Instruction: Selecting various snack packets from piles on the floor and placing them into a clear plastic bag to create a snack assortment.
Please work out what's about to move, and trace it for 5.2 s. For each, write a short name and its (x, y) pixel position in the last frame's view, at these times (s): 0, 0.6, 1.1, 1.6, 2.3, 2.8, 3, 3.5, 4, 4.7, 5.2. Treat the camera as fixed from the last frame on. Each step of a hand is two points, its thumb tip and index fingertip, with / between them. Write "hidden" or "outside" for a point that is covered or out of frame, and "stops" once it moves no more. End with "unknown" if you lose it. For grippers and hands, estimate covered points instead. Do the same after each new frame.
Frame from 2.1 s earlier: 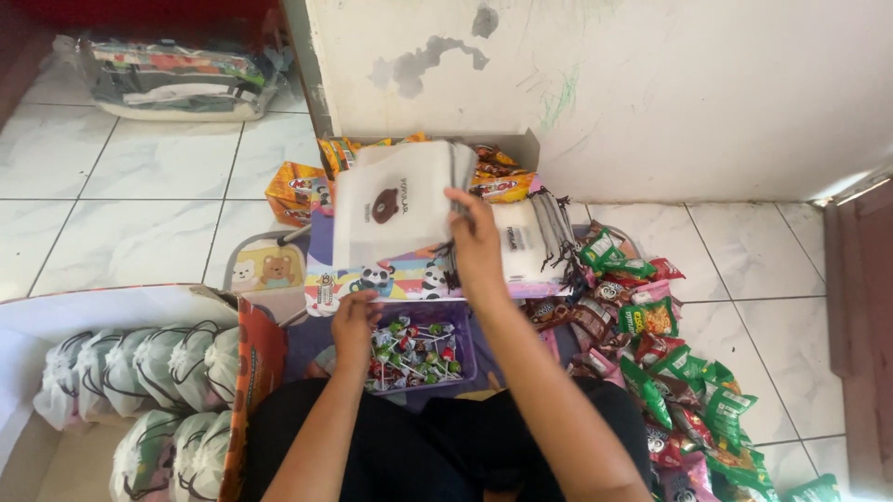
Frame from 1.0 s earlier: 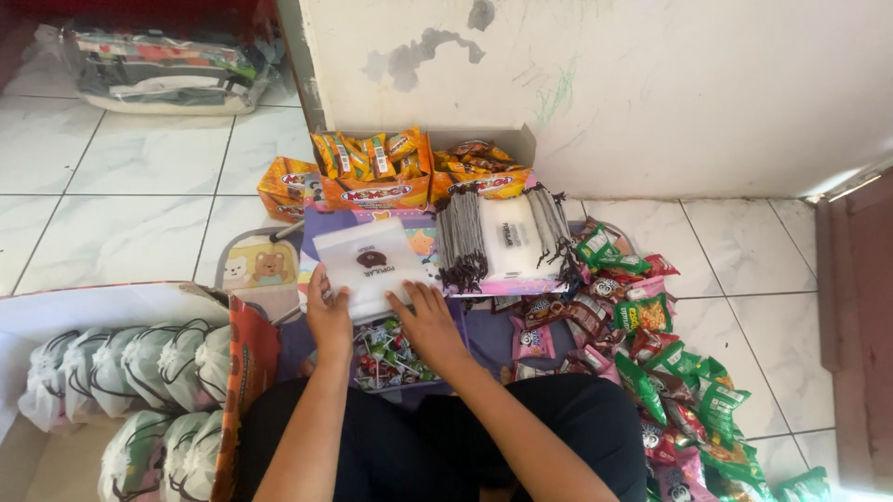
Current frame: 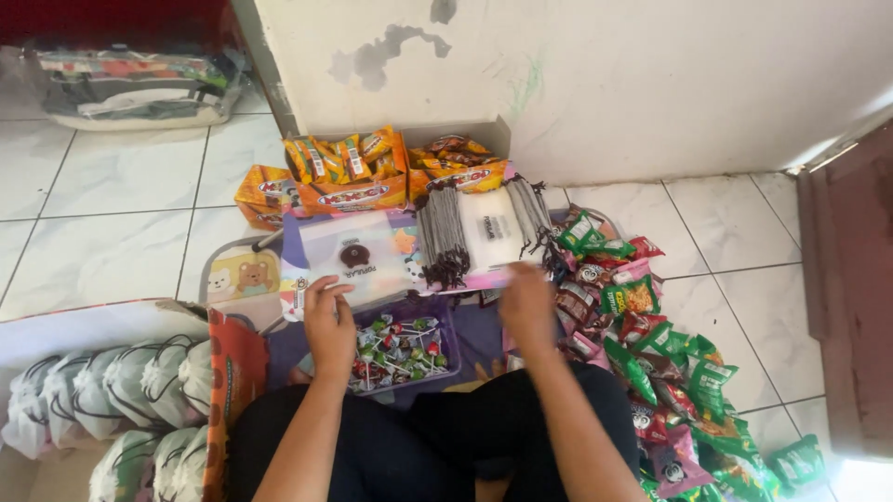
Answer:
green Garuda Rosta snack packet: (629, 297) (627, 291) (645, 276) (432, 319) (415, 329) (413, 340) (410, 347) (422, 322) (423, 329) stops
left hand: (339, 299)/(356, 290) (371, 310)/(386, 306) (370, 308)/(383, 305) (415, 323)/(408, 294) (407, 316)/(397, 310) (416, 335)/(406, 325) (405, 321)/(401, 320) (389, 307)/(389, 297) (422, 341)/(409, 315) stops
right hand: (510, 287)/(506, 267) (613, 291)/(651, 269) (624, 284)/(668, 266) (416, 335)/(447, 282) (425, 332)/(429, 318) (426, 346)/(430, 322) (420, 356)/(423, 334) (429, 339)/(432, 319) (427, 334)/(431, 319) (428, 335)/(433, 316) (434, 334)/(437, 312)

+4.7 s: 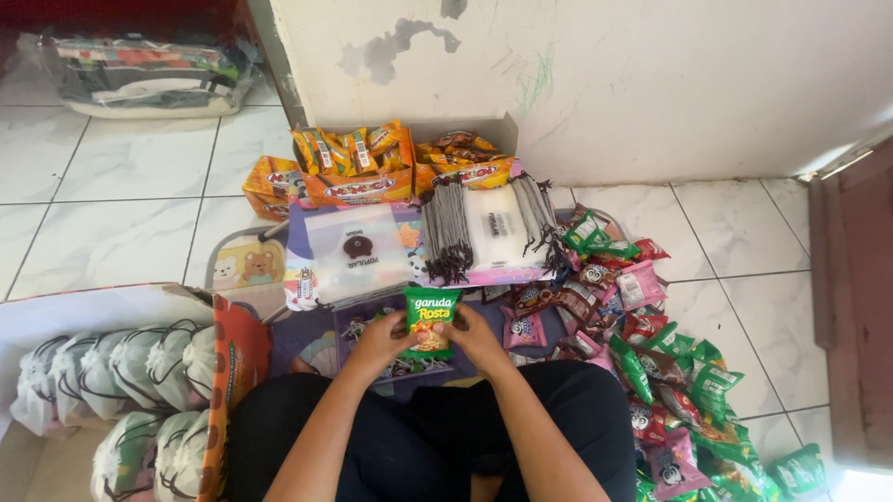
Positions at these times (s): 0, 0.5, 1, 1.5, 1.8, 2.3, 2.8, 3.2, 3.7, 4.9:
green Garuda Rosta snack packet: (431, 322) (432, 321) (510, 182) (495, 179) stops
pink Hello Panda snack packet: (522, 328) (522, 328) (522, 328) (522, 328) (522, 328) (522, 328) (471, 341) (425, 317) (434, 338) (446, 325)
left hand: (424, 333)/(414, 312) (428, 334)/(414, 309) (416, 318)/(423, 305) (415, 319)/(423, 308) (415, 322)/(423, 311) (408, 319)/(416, 311) (420, 318)/(423, 314) (410, 312)/(406, 294) (424, 333)/(425, 314) (431, 339)/(428, 324)
right hand: (430, 330)/(436, 311) (437, 329)/(440, 307) (508, 193)/(523, 177) (521, 184)/(546, 155) (571, 270)/(574, 274) (534, 327)/(543, 320) (499, 341)/(491, 342) (434, 340)/(441, 317) (438, 337)/(442, 330) (453, 321)/(456, 307)

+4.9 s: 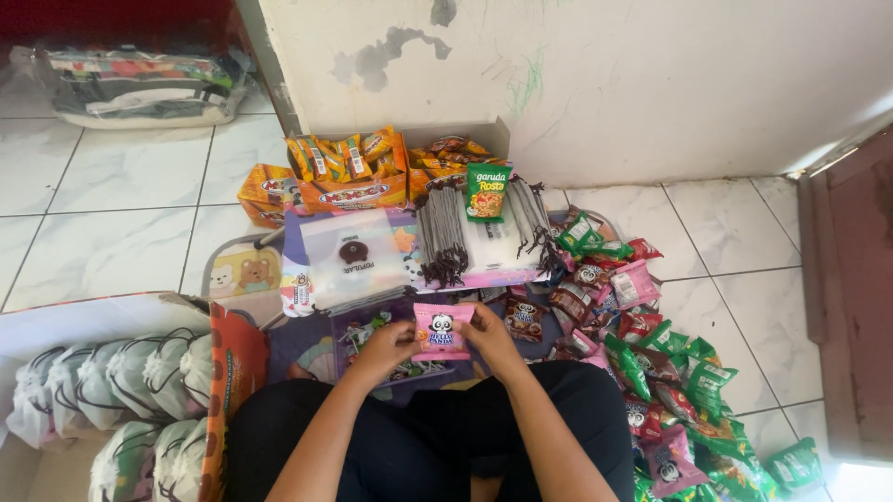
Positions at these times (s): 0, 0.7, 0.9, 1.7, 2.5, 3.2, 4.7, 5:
pink Hello Panda snack packet: (442, 332) (447, 333) (481, 276) (496, 204) stops
small orange snack packet: hidden hidden hidden hidden (445, 151) (432, 188) (411, 315) (412, 316)
left hand: (428, 345)/(424, 331) (430, 346)/(427, 329) (419, 327)/(420, 310) (410, 317)/(413, 312) (417, 326)/(420, 320) (403, 310)/(411, 312) (392, 303)/(402, 311) (396, 296)/(408, 301)
right hand: (449, 328)/(452, 313) (465, 331)/(464, 317) (503, 282)/(502, 265) (512, 203)/(513, 187) (434, 159)/(436, 146) (435, 197)/(435, 180) (432, 308)/(433, 327) (434, 307)/(436, 327)

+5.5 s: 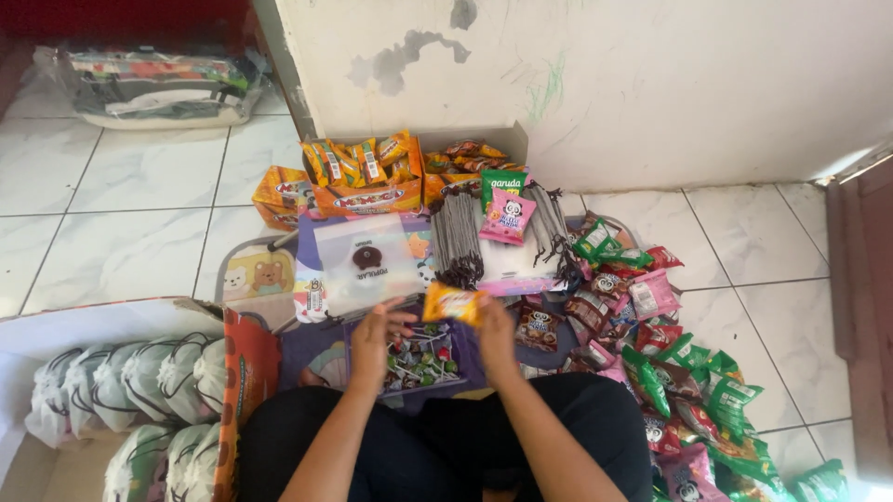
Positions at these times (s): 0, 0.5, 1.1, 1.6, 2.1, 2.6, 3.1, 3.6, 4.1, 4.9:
frosted bear-print drawstring bag: hidden hidden hidden (371, 257) (372, 263) (365, 279) (387, 291) (402, 304) (416, 330) (433, 335)
green Garuda Rosta snack packet: (502, 187) (502, 187) (502, 187) (497, 186) (477, 216) (437, 308) (418, 301) (417, 306) (419, 320) (418, 328)
small orange snack packet: (453, 304) (514, 269) (507, 258) stops
left hand: (377, 304)/(403, 298) (386, 313)/(382, 293) (376, 316)/(375, 297) (370, 304)/(381, 298) (378, 303)/(380, 302) (385, 305)/(383, 311) (415, 328)/(415, 332) (447, 364)/(445, 360) (377, 305)/(381, 291) (394, 322)/(395, 303)
right hand: (483, 299)/(468, 308) (532, 282)/(517, 291) (530, 213)/(544, 200) (508, 179)/(531, 150) (505, 225)/(510, 213) (459, 310)/(459, 300) (431, 326)/(439, 311) (444, 326)/(447, 311) (487, 341)/(487, 327) (514, 377)/(513, 366)

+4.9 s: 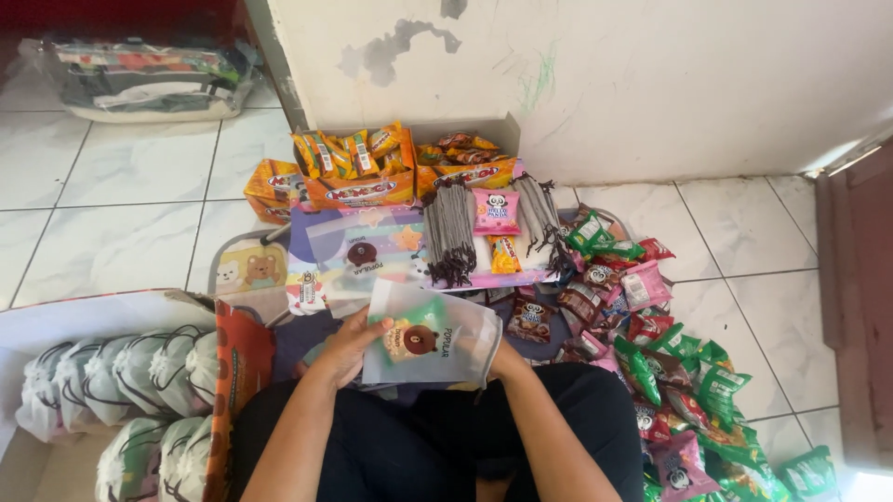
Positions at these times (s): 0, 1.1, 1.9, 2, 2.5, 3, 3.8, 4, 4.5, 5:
frosted bear-print drawstring bag: (430, 336) (431, 338) (434, 334) (433, 332) (419, 309) (416, 310) (428, 331) (428, 330) (429, 340) (436, 348)
green Garuda Rosta snack packet: (414, 329) (416, 319) (410, 314) (406, 313) (392, 298) (390, 300) (406, 319) (407, 318) (412, 324) (415, 328)
small orange snack packet: (504, 254) (504, 254) (504, 254) (504, 254) (504, 254) (511, 279) (471, 331) (472, 318) (408, 346) (403, 373)
left hand: (390, 323)/(391, 304) (372, 308)/(384, 307) (389, 315)/(398, 322) (384, 313)/(393, 321) (369, 299)/(382, 313) (350, 297)/(382, 306) (370, 306)/(387, 320) (370, 305)/(388, 320) (382, 308)/(392, 323) (386, 315)/(397, 328)
right hand: (511, 378)/(510, 367) (526, 388)/(521, 382) (462, 312)/(458, 312) (464, 310)/(461, 311) (513, 276)/(507, 278) (533, 292)/(533, 297) (498, 317)/(501, 297) (506, 310)/(506, 291) (466, 360)/(459, 342) (460, 354)/(454, 336)

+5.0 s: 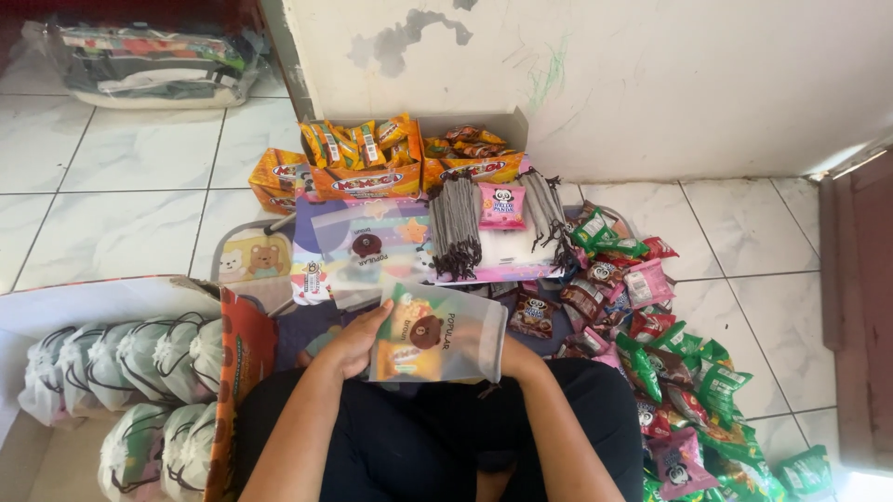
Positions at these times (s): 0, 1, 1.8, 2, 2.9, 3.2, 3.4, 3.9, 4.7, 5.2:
frosted bear-print drawstring bag: (438, 335) (437, 325) (430, 282) (409, 340) (428, 302) (428, 294) (428, 296) (434, 314) (442, 338) (441, 338)
green Garuda Rosta snack packet: (417, 315) (414, 305) (416, 275) (390, 343) (405, 322) (406, 312) (405, 314) (413, 328) (420, 364) (419, 366)
pink Hello Panda snack packet: (502, 205) (502, 205) (502, 205) (502, 205) (498, 211) (510, 197) (532, 231) (481, 305) (426, 325) (419, 328)
small orange snack packet: (409, 354) (407, 352) hidden hidden (397, 267) (393, 261) (393, 262) (409, 279) hidden hidden
left hand: (389, 301)/(400, 315) (391, 301)/(400, 308) (345, 280)/(408, 295) (347, 284)/(418, 306) (365, 282)/(392, 291) (363, 280)/(392, 289) (362, 280)/(390, 287) (379, 291)/(399, 299) (388, 302)/(403, 304) (393, 311)/(400, 301)
right hand: (463, 340)/(457, 322) (461, 321)/(454, 301) (448, 284)/(437, 274) (445, 385)/(422, 384) (503, 199)/(493, 180) (520, 194)/(520, 179) (545, 231)/(548, 220) (509, 301)/(507, 293) (458, 334)/(456, 308) (445, 340)/(447, 313)

